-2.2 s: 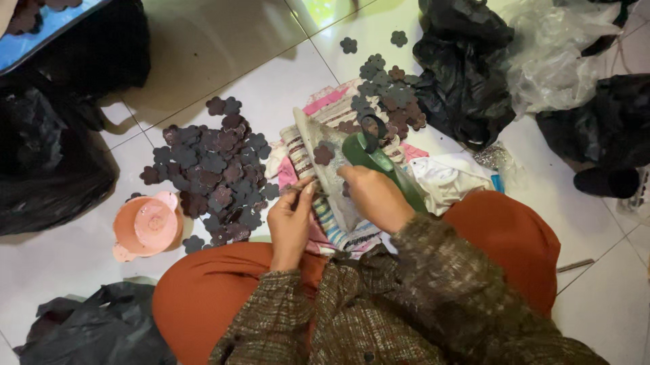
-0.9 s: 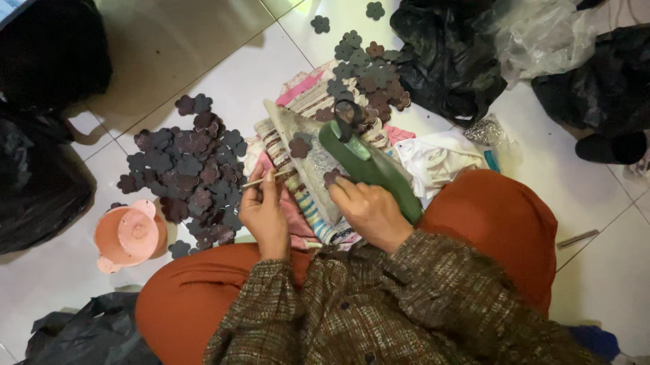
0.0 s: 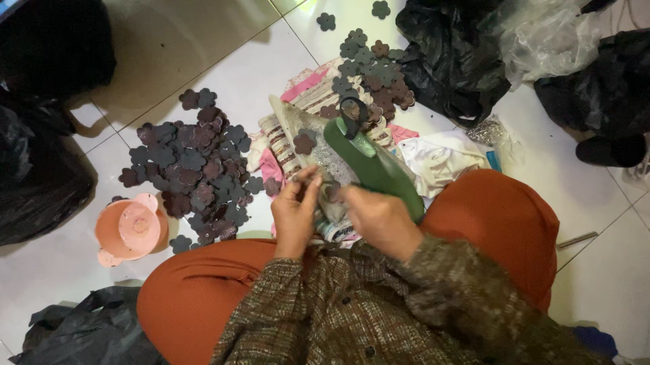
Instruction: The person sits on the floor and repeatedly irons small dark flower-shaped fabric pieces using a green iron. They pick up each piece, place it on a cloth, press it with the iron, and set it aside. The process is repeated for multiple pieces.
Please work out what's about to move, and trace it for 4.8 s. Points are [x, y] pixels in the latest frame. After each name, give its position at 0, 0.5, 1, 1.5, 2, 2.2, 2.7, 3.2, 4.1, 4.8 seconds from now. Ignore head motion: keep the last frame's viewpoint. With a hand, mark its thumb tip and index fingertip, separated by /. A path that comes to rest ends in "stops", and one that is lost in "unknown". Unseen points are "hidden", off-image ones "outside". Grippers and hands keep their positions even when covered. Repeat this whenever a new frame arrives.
green shoe-shaped iron tool: [372, 167] [372, 170] [372, 171] [370, 168] [364, 158] [371, 166] [365, 208] [554, 255] [347, 230] [358, 173]
thin metal punch: [307, 178] [315, 180] [318, 181] [336, 184] [346, 189] hidden hidden hidden hidden [329, 196]
left hand: [316, 184]/[315, 170] [323, 186]/[326, 185] [327, 188]/[326, 175] [343, 189]/[346, 176] [343, 196]/[349, 182] [339, 201]/[345, 182] [337, 205]/[336, 203] [336, 207]/[340, 195] [333, 206]/[328, 210] [333, 202]/[333, 196]
right hand: [354, 206]/[347, 196] [397, 165]/[400, 142] [392, 166]/[395, 141] [377, 175]/[394, 146] [370, 202]/[391, 148] [383, 223]/[407, 159] [376, 253]/[398, 193] [438, 294]/[480, 223] [367, 268]/[383, 206] [361, 207]/[387, 151]

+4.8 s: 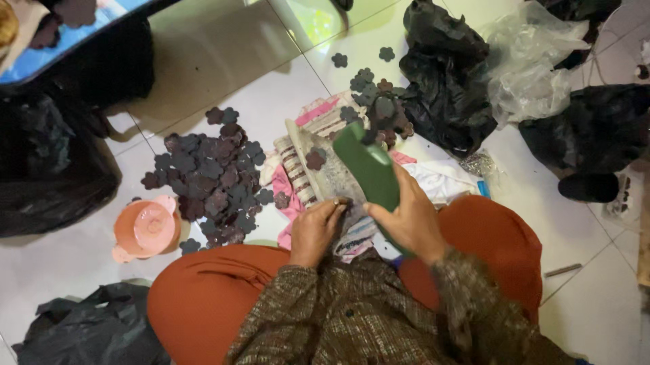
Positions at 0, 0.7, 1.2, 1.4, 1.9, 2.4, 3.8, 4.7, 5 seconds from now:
green shoe-shaped iron tool: [370, 172] [342, 169] stops
thin metal punch: [338, 203] [328, 205] [252, 206] [254, 195] [248, 188] [266, 183] [262, 181] [275, 179] [278, 179]
dark flower-shaped piece: hidden [347, 213] [388, 158] hidden hidden hidden hidden hidden hidden
dark flower-shaped piece: [315, 158] [315, 158] [315, 158] [315, 158] [315, 158] [310, 160] [287, 171] [307, 185] [308, 185]
left hand: [342, 207]/[342, 202] [338, 207]/[337, 203] [255, 204]/[255, 191] [258, 195]/[257, 185] [249, 184]/[250, 176] [278, 182]/[279, 174] [266, 177]/[272, 171] [285, 182]/[287, 172] [287, 182]/[293, 175]
right hand: [368, 210]/[391, 164] [360, 211]/[362, 191] [394, 167]/[402, 142] [348, 159]/[345, 143] [310, 149]/[296, 138] [304, 144]/[302, 142] [278, 171]/[273, 164] [294, 188]/[295, 169] [298, 189]/[300, 169]

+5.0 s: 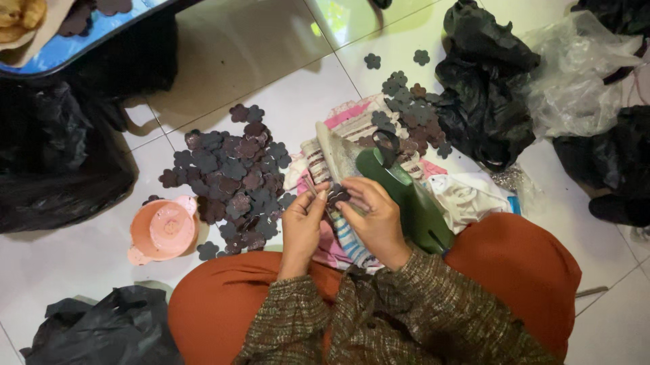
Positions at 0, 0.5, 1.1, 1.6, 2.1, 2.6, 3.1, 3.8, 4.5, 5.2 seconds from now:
green shoe-shaped iron tool: [406, 199] [406, 199] [406, 199] [406, 199] [415, 195] [420, 188] [417, 185] [427, 205] [423, 246] [434, 241]
thin metal punch: [313, 190] [322, 194] [296, 200] [300, 206] [316, 198] [368, 207] [376, 208] [395, 222] hidden hidden
dark flower-shaped piece: [336, 194] [337, 203] [373, 221] [369, 222] [375, 222] [375, 222] [375, 222] hidden hidden hidden
dark flower-shaped piece: hidden hidden [312, 195] [308, 205] [312, 207] stops
left hand: [323, 193]/[329, 185] [328, 197]/[333, 207] [303, 197]/[308, 200] [304, 203]/[298, 198] [327, 199]/[326, 192] [379, 209]/[377, 199] [386, 213]/[385, 206] [398, 227]/[399, 220] [382, 239]/[384, 234] [388, 234]/[391, 230]
right hand: [340, 204]/[344, 183] [345, 212]/[347, 205] [379, 223]/[375, 209] [375, 227]/[374, 211] [400, 219]/[428, 174] [409, 229]/[432, 176] [411, 230]/[434, 177] [438, 261]/[462, 203] [429, 304]/[453, 236] [448, 312]/[472, 253]

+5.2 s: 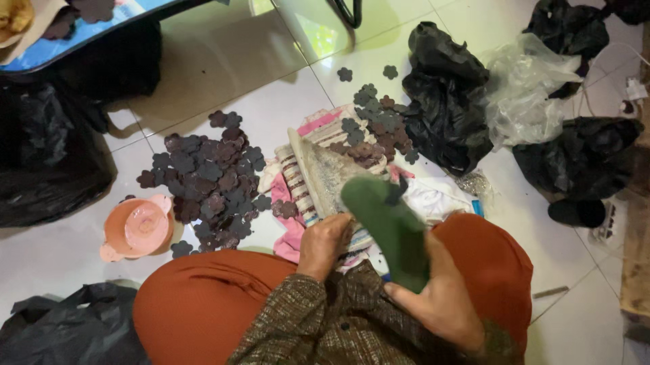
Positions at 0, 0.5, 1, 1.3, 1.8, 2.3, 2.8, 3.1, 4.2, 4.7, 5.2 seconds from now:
green shoe-shaped iron tool: [388, 231] [375, 241] [373, 229] [382, 179] [372, 181] stops
thin metal punch: hidden hidden hidden [352, 213] [344, 224] [251, 202] [323, 216] [326, 221] [332, 218] [323, 206] [336, 205]
dark flower-shaped piece: hidden hidden hidden hidden [358, 215] [361, 218] [353, 223] [346, 228] [347, 222] [351, 213] [355, 210]
left hand: [347, 226]/[350, 222] [345, 230]/[347, 225] [348, 224]/[352, 218] [353, 219]/[354, 213] [355, 223]/[354, 213] [260, 192]/[256, 180] [332, 222]/[334, 212] [338, 231]/[340, 218] [341, 222]/[340, 211] [336, 205]/[332, 195] [348, 205]/[347, 195]
right hand: [395, 293]/[418, 239] [387, 290]/[406, 229] [383, 281]/[408, 215] [387, 228]/[416, 176] [372, 221]/[374, 199] [377, 219]/[379, 198] [366, 224]/[368, 200] [357, 233]/[356, 218] [356, 224]/[357, 214] [362, 213]/[366, 206] [387, 201]/[391, 200]

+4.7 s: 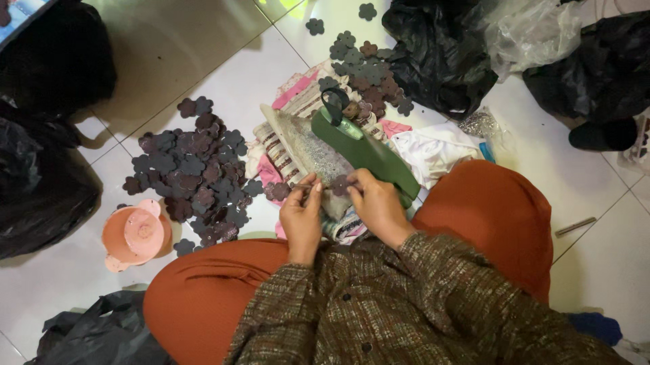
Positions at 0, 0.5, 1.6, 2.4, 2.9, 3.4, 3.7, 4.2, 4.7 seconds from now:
green shoe-shaped iron tool: [364, 152] [364, 152] [364, 152] [364, 152] [364, 152] [349, 145] [379, 154] [366, 194] [514, 228]
thin metal punch: [306, 186] [320, 182] [322, 180] [324, 180] [336, 180] [347, 181] hidden hidden hidden
left hand: [319, 183]/[315, 171] [332, 180]/[331, 169] [332, 179]/[330, 170] [333, 179]/[333, 175] [343, 184]/[344, 173] [347, 183]/[350, 176] [342, 187]/[345, 178] [340, 200]/[337, 199] [337, 194]/[342, 182]
right hand: [348, 186]/[351, 178] [372, 169]/[376, 167] [370, 172]/[373, 170] [368, 171]/[372, 169] [370, 171]/[373, 168] [365, 187]/[383, 133] [390, 221]/[422, 160] [377, 247]/[394, 183] [411, 266]/[433, 206]

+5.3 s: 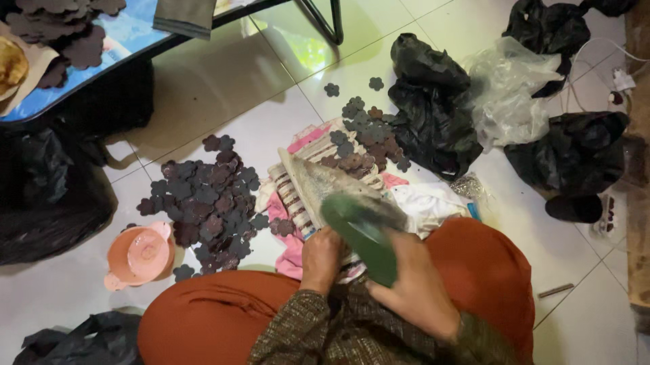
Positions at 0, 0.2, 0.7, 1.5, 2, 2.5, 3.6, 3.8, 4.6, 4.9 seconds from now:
green shoe-shaped iron tool: [364, 235] [371, 212] [348, 197] stops
thin metal punch: hidden [343, 226] [324, 242] [150, 213] [107, 218] [161, 194] [200, 191] [203, 190] [204, 190] [180, 184]
dark flower-shaped piece: hidden hidden hidden hidden hidden hidden [314, 220] [328, 224] [332, 221] [332, 221]
left hand: [342, 232]/[341, 235] [341, 236]/[342, 232] [336, 238]/[336, 229] [152, 209]/[154, 195] [107, 212]/[108, 200] [152, 184]/[170, 178] [199, 178]/[213, 181] [203, 179]/[216, 179] [201, 180]/[212, 181] [175, 177]/[186, 174]
right hand: [383, 287]/[397, 238] [373, 264]/[399, 212] [361, 231]/[360, 208] [359, 232]/[358, 215] [311, 171]/[315, 154] [196, 178]/[194, 167] [317, 219]/[318, 215] [329, 223]/[331, 217] [307, 262]/[298, 243] [271, 227]/[270, 205]

